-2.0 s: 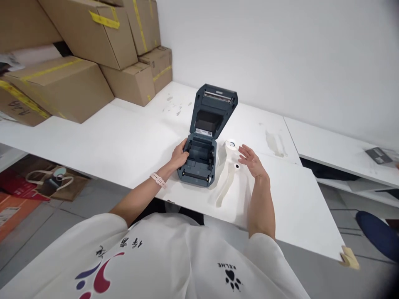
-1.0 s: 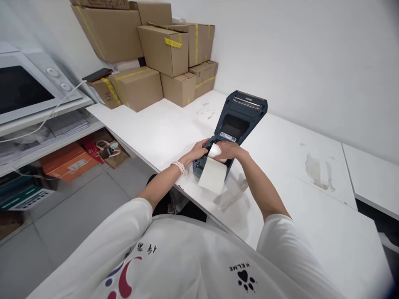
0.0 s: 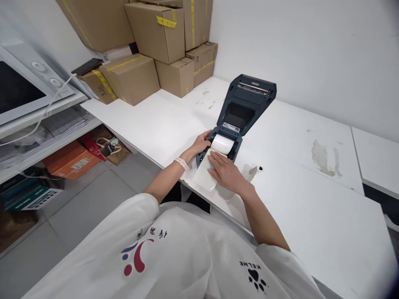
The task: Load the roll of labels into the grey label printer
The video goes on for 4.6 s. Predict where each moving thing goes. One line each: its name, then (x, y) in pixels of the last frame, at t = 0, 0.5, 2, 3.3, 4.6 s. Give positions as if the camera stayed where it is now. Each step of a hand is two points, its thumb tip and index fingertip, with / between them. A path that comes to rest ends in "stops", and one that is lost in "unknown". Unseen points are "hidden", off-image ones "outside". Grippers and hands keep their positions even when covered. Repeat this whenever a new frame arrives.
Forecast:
grey label printer: (226, 137) (227, 137) (222, 147) (222, 146) (226, 134)
large wide label roll: (223, 145) (222, 143) hidden hidden (253, 143)
left hand: (210, 145)/(217, 130) (211, 144)/(215, 130) (213, 151)/(213, 140) (202, 157)/(201, 145) (208, 145)/(215, 134)
right hand: (210, 169)/(207, 157) (206, 170)/(205, 158) (222, 158)/(241, 152) (220, 152)/(247, 140) (271, 64)/(280, 59)

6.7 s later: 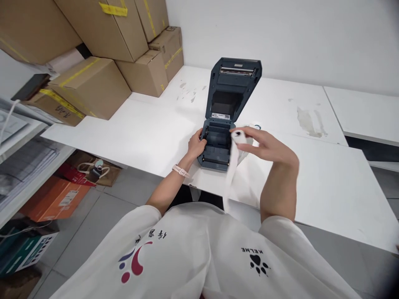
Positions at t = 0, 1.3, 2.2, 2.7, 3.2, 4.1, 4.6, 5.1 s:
grey label printer: hidden (219, 132) (218, 132) (220, 132) (220, 141) (219, 142) (219, 141) (222, 130)
small narrow label roll: (238, 137) (216, 143) stops
right hand: (239, 146)/(231, 135) (213, 166)/(208, 159) (226, 162)/(221, 152) (281, 54)/(244, 67) (227, 151)/(237, 140) (225, 149)/(239, 136) (232, 148)/(239, 136) (262, 107)/(248, 100)

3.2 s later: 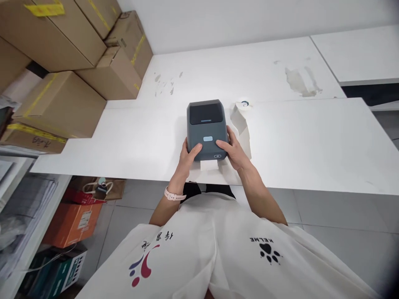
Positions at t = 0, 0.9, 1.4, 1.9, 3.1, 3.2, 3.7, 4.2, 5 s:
grey label printer: (207, 130) (206, 131) (206, 131) (205, 119) (206, 122) (206, 121) (207, 124) (208, 126) (205, 118)
large wide label roll: (243, 109) (243, 109) (243, 109) (243, 109) (243, 109) (243, 109) (243, 108) (207, 115) (204, 126)
small narrow label roll: (205, 133) (205, 133) (205, 133) (205, 133) (273, 137) (269, 134) (265, 135) stops
left hand: (200, 143)/(192, 132) (209, 165)/(204, 174) (185, 150)/(185, 139) (193, 127)/(186, 115) (194, 134)/(188, 115) (194, 134)/(188, 115) unknown
right hand: (216, 140)/(226, 124) (214, 138)/(227, 119) (221, 135)/(227, 120) (239, 82)/(224, 77) (268, 142)/(264, 135) (264, 141)/(262, 133) (242, 115)/(240, 99) (206, 129)/(200, 116) (202, 159)/(197, 146)

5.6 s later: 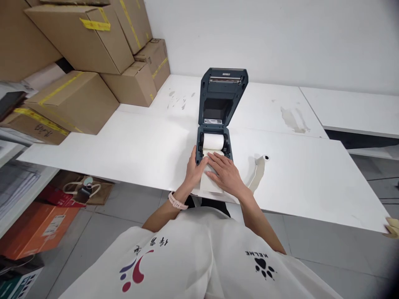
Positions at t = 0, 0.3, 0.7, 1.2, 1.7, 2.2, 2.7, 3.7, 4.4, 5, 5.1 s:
grey label printer: (214, 135) (215, 136) (215, 135) (215, 146) (216, 147) (216, 146) (216, 147) (215, 134) stops
large wide label roll: (213, 141) (214, 142) (214, 142) (214, 142) (214, 142) (214, 142) (214, 142) (214, 142) (256, 123) (253, 134) (253, 134)
left hand: (206, 155)/(197, 143) (208, 161)/(196, 147) (201, 159)/(194, 148) (210, 156)/(202, 143) (201, 169)/(197, 168) (209, 180)/(201, 191) (196, 162)/(196, 151) (198, 147)/(199, 142) stops
right hand: (207, 173)/(204, 161) (241, 119)/(239, 107) (256, 94)/(234, 92) (225, 157)/(230, 145) (225, 158)/(232, 143) (222, 153)/(235, 135) (234, 155)/(235, 142) (213, 119)/(211, 108) (252, 134)/(250, 112) (272, 157)/(265, 148) (266, 167)/(259, 160)

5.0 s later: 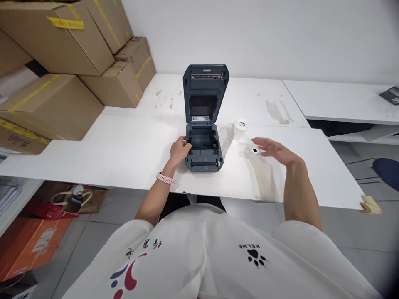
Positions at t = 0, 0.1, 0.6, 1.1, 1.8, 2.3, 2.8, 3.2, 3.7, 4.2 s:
grey label printer: (203, 135) (203, 135) (203, 138) (202, 135) (202, 135) (201, 136) (203, 143) stops
small narrow label roll: (254, 151) (252, 154) (198, 137) (199, 143) (200, 144) (201, 144) hidden hidden hidden hidden
left hand: (188, 145)/(189, 140) (188, 145)/(189, 140) (189, 145)/(189, 140) (193, 144)/(189, 137) (195, 142)/(190, 137) (199, 163)/(186, 149) unknown
right hand: (258, 149)/(252, 141) (253, 160)/(247, 154) (201, 140)/(193, 134) (207, 161)/(198, 156) (199, 172)/(198, 160) (228, 97)/(227, 82) (218, 139)/(215, 131) (215, 154)/(219, 142) (215, 154)/(219, 142) (206, 149)/(220, 129)

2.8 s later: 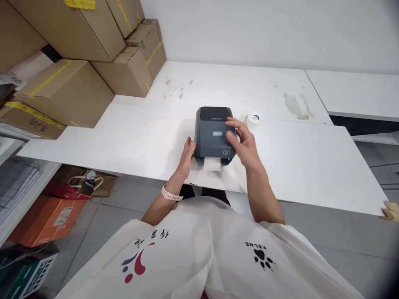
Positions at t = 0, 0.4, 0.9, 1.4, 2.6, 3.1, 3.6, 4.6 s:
grey label printer: (214, 135) (214, 136) (213, 137) (213, 137) (213, 126) (213, 129) (213, 127) (213, 122)
large wide label roll: (253, 121) (253, 121) (253, 121) (253, 121) (253, 121) (253, 121) (253, 121) (211, 131)
small narrow label roll: hidden hidden hidden hidden (210, 136) (265, 154) (260, 147) (260, 147)
right hand: (232, 131)/(227, 123) (225, 147)/(230, 135) (225, 147)/(230, 135) (217, 141)/(232, 122) (212, 135)/(204, 133) (261, 157)/(256, 150) (258, 133)/(265, 116) (209, 138)/(206, 124)

